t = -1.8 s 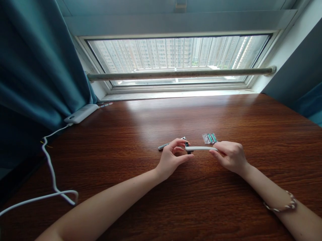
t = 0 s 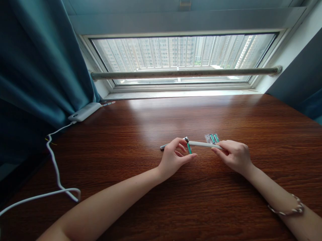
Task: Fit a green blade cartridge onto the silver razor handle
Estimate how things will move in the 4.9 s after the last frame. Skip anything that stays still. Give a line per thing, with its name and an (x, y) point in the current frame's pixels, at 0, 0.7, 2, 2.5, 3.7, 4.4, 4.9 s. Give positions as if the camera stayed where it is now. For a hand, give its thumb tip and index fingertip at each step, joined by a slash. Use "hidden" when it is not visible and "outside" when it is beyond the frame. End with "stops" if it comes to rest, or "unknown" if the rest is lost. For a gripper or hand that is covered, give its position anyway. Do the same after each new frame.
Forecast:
white toothbrush: (207, 145) (207, 147) (209, 150) (207, 149) (207, 146) (206, 149) (212, 140)
left hand: (196, 156)/(188, 147) (196, 157)/(188, 147) (196, 162)/(192, 148) (196, 158)/(187, 143) (196, 161)/(192, 147) (195, 156)/(190, 143) (194, 154)/(192, 141)
right hand: (213, 150)/(219, 153) (213, 151)/(217, 155) (213, 153)/(214, 153) (212, 153)/(215, 156) (214, 151)/(216, 152) (212, 152)/(216, 150) (217, 146)/(219, 146)

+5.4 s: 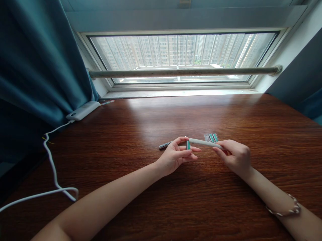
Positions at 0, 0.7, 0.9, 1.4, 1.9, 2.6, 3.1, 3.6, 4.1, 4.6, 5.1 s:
left hand: (192, 151)/(190, 141) (188, 146)/(190, 136) (189, 146)/(192, 139) (190, 150)/(192, 146) (188, 147)/(191, 144) (187, 145)/(189, 140) (187, 144)/(187, 141) (189, 147)/(190, 145) (191, 146)/(197, 147) (191, 147)/(196, 146) (188, 147)/(192, 143)

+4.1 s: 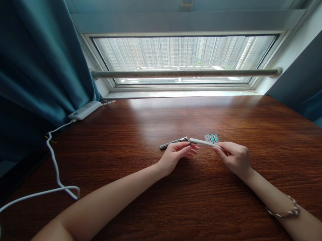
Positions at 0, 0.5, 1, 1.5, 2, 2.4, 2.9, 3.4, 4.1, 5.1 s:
green blade cartridge: (190, 143) (189, 144) (186, 144) (190, 143) (187, 146) (188, 146) (190, 144) (186, 147) (188, 145) (185, 149)

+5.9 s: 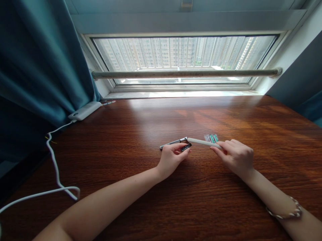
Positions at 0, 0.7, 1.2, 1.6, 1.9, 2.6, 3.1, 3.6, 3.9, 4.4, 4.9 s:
green blade cartridge: (186, 147) (188, 148) (190, 148) (191, 148) (196, 153) (201, 156) (200, 160) (201, 164) (201, 162) (208, 150) (211, 150)
silver razor handle: (173, 143) (173, 143) (173, 143) (173, 143) (173, 143) (173, 143) (173, 143) (173, 143) (173, 143) (179, 141) (192, 168)
left hand: (191, 151)/(191, 147) (192, 152)/(193, 149) (193, 153)/(195, 150) (194, 151)/(196, 148) (198, 155)/(202, 154) (199, 159)/(198, 155) (201, 161)/(204, 158) (201, 164)/(205, 161) (201, 161)/(206, 164) (182, 144)/(182, 144) (195, 154)/(203, 166)
right hand: (213, 148)/(217, 146) (211, 152)/(207, 151) (211, 152)/(206, 144) (211, 151)/(207, 147) (210, 155)/(205, 147) (209, 162)/(206, 158) (208, 169)/(202, 163) (202, 172)/(200, 157) (202, 171)/(199, 154) (209, 157)/(205, 142) (217, 154)/(205, 145)

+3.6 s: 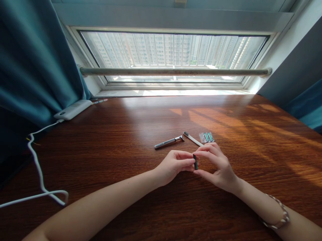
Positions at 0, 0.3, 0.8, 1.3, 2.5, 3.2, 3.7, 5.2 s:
green blade cartridge: (195, 162) (195, 161) (202, 149) (205, 148) (204, 156) (201, 154) stops
silver razor handle: (169, 142) (169, 142) (174, 140) (187, 167) (194, 176) (192, 177) (192, 178) (191, 173)
left hand: (195, 162)/(199, 160) (195, 160)/(200, 162) (177, 142)/(177, 143) (189, 152)/(196, 164) (201, 170)/(204, 181) (201, 166)/(200, 179) (202, 168)/(201, 180) (200, 167)/(200, 177)
right hand: (196, 171)/(194, 155) (196, 169)/(193, 153) (203, 155)/(199, 141) (210, 152)/(199, 143) (214, 161)/(195, 149) (210, 156)/(193, 149) stops

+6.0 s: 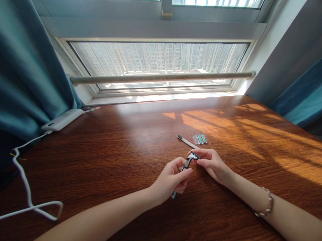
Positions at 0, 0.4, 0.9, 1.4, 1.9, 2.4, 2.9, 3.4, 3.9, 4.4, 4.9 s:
green blade cartridge: (195, 155) (178, 139) (177, 140) (177, 141) (179, 142) stops
silver razor handle: (183, 173) (173, 161) (172, 162) (172, 163) stops
clear pack of spare cartridges: (200, 139) (200, 139) (200, 141) (203, 140) (205, 139) (207, 137) (221, 128) (243, 130) (247, 131) (249, 131) (250, 134)
left hand: (193, 169)/(187, 171) (177, 148)/(180, 154) (176, 149)/(181, 155) stops
right hand: (196, 163)/(191, 153) (201, 143)/(202, 132) (201, 145)/(202, 129) (203, 144)/(205, 129) (203, 143)/(207, 128) (205, 140)/(212, 126) (219, 131)/(230, 117) (240, 133)/(256, 122) (244, 134)/(260, 122) (243, 132)/(254, 123) (201, 153)/(201, 154)

